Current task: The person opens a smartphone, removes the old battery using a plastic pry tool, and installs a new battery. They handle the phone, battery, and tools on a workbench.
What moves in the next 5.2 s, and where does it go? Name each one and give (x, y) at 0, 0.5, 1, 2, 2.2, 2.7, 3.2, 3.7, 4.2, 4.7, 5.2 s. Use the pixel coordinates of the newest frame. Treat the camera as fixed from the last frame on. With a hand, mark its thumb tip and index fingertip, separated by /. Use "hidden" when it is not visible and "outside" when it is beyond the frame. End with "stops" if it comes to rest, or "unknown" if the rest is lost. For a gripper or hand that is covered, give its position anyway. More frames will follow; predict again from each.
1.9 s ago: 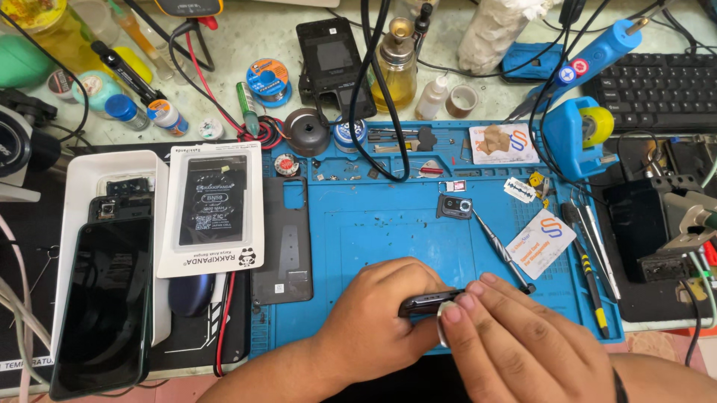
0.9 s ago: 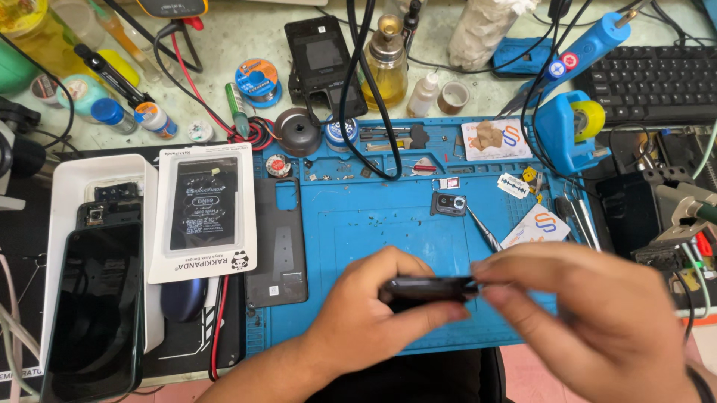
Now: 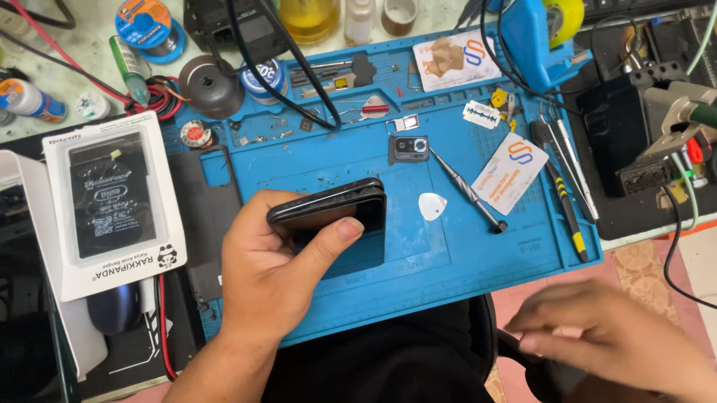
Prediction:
black smartphone: (336, 224) (349, 224) (243, 242) (396, 235) (384, 202) (310, 219) (327, 232) (334, 240) (341, 237) (353, 236) (361, 239)
left hand: (351, 231)/(328, 208) (363, 237)/(341, 217) (253, 263)/(205, 241) (381, 268)/(315, 249) (341, 268)/(277, 225) (350, 236)/(311, 200) (384, 255)/(325, 198) (374, 260)/(311, 177) (369, 257)/(302, 176) (374, 261)/(308, 183) (386, 286)/(317, 185)
right hand: (524, 330)/(515, 324) (459, 294)/(467, 296) (455, 340)/(476, 340) (433, 230)/(433, 198) (462, 238)/(479, 203) (397, 304)/(396, 267) (404, 309)/(398, 270) (392, 310)/(383, 273) (388, 301)/(384, 270) (391, 287)/(391, 253) (400, 280)/(402, 255)

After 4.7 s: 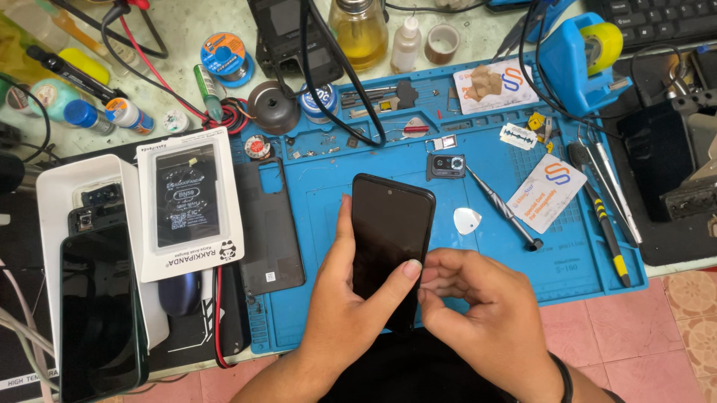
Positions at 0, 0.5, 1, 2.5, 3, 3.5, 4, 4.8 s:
black smartphone: (390, 246) (398, 249) (405, 251) (404, 250) (399, 251) (399, 254) (342, 250) (368, 270)
black phone midframe: hidden hidden hidden hidden hidden hidden (353, 196) (383, 223)
left hand: (409, 269)/(351, 196) (419, 293)/(360, 198) (423, 315)/(364, 202) (405, 306)/(370, 198) (390, 304)/(366, 198) (387, 305)/(367, 198) (332, 246)/(378, 257) (345, 273)/(402, 260)
right hand: (424, 297)/(426, 264) (434, 292)/(436, 268) (443, 284)/(438, 265) (467, 246)/(460, 228) (467, 248)/(451, 240) (461, 249)/(444, 238) (421, 262)/(411, 244) (408, 260)/(412, 236)

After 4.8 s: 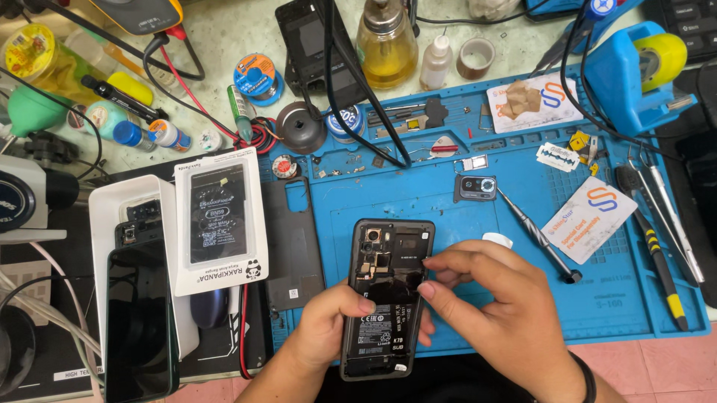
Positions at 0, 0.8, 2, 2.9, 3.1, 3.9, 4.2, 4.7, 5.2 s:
black smartphone: (387, 298) (386, 279) (392, 280) (391, 276) (392, 276) (390, 278) (398, 282) (394, 272) (428, 251)
black phone midframe: (403, 249) (394, 235) (395, 233) (395, 230) (397, 232) (397, 232) (411, 233) (408, 272) hidden
left hand: (362, 300)/(424, 287) (396, 286)/(388, 244) (398, 290)/(382, 242) (401, 284)/(382, 248) (402, 285)/(384, 247) (403, 284)/(385, 241) (385, 298)/(415, 254) (419, 320)/(385, 227) (450, 321)/(419, 240)
right hand: (428, 290)/(434, 264) (420, 301)/(431, 265) (421, 276)/(430, 262) (421, 258)/(425, 252) (424, 257)/(428, 251) (423, 255)/(427, 253) (433, 254)/(432, 248) (431, 307)/(434, 278) (452, 299)/(461, 268)

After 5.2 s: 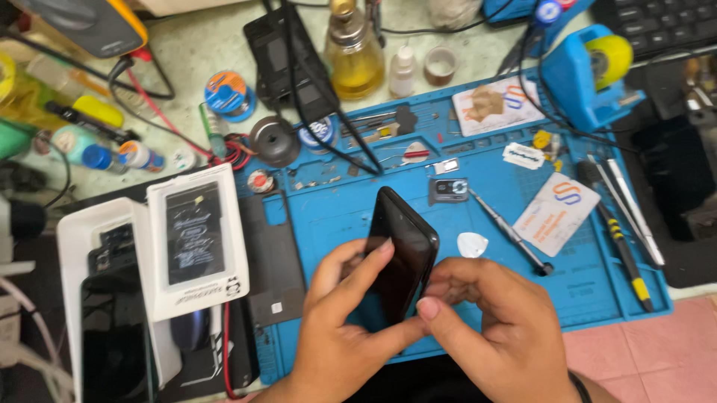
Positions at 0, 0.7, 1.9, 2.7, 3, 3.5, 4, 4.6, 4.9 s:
black smartphone: (401, 257) (410, 270) (396, 301) (405, 291) (406, 300) (406, 312) (414, 313) (429, 304) (421, 298)
white pry pick: (472, 244) (472, 244) (500, 299) (472, 305) (474, 310) (468, 322) (471, 316) hidden hidden
left hand: (428, 324)/(390, 247) (426, 323)/(404, 281) (434, 320)/(346, 268) (444, 316)/(356, 257) (430, 304)/(352, 267) (430, 313)/(354, 283) (430, 310)/(356, 285) (428, 306)/(369, 273) (431, 310)/(372, 272)
right hand: (427, 303)/(434, 271) (481, 286)/(477, 257) (503, 319)/(509, 299) (477, 318)/(493, 297) (479, 325)/(501, 296) (478, 341)/(493, 324) (469, 335)/(476, 321) (482, 325)/(483, 291) (468, 315)/(465, 293)

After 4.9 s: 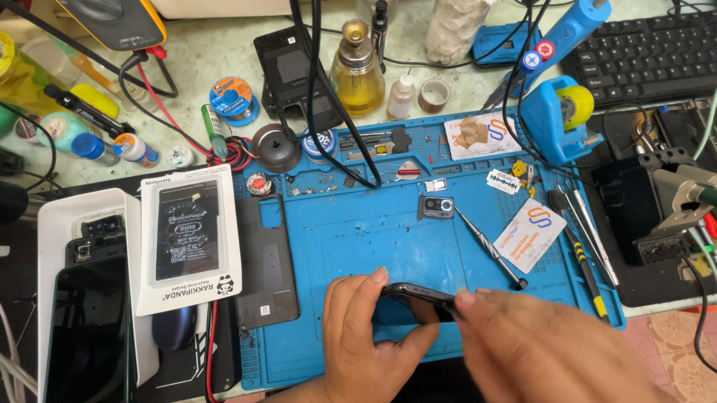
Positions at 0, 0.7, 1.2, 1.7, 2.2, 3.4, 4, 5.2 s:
black smartphone: (419, 300) (428, 312) (420, 307) (429, 308) (422, 307) (351, 301) (264, 343) (314, 309)
white pry pick: hidden hidden (443, 305) (447, 303) (450, 300) (458, 264) stops
black phone midframe: hidden hidden hidden hidden hidden (377, 281) (386, 279) (266, 273)
left hand: (423, 315)/(379, 270) (427, 325)/(395, 272) (426, 326)/(393, 268) (422, 319)/(385, 266) (425, 331)/(388, 267) (372, 302)/(333, 242) (248, 349)/(308, 296) (300, 306)/(323, 262)
right hand: (466, 313)/(468, 290) (461, 319)/(453, 291) (453, 320)/(470, 300) (461, 314)/(478, 288) (449, 312)/(470, 297) (414, 348)/(410, 320) (428, 318)/(425, 299) (375, 287)/(365, 274)

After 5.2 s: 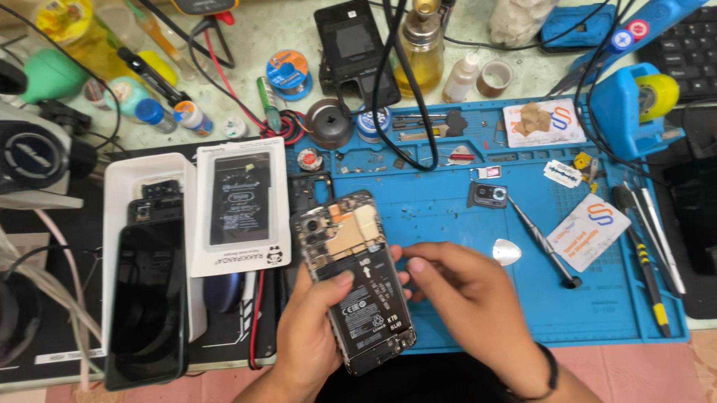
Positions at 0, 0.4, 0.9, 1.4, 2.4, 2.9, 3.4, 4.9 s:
black smartphone: (356, 282) (403, 279) (460, 290) (522, 286) (428, 308) (404, 310) (404, 310) (441, 309)
left hand: (341, 278)/(363, 237) (385, 264)/(401, 244) (471, 342)/(470, 295) (403, 303)/(391, 240) (330, 364)/(320, 330) outside outside (428, 362)/(382, 299)
right hand: (414, 266)/(404, 252) (436, 310)/(435, 272) (469, 358)/(477, 264) (525, 346)/(532, 259) (457, 351)/(419, 271) (379, 357)/(361, 275) (349, 270)/(364, 265) (432, 292)/(405, 301)

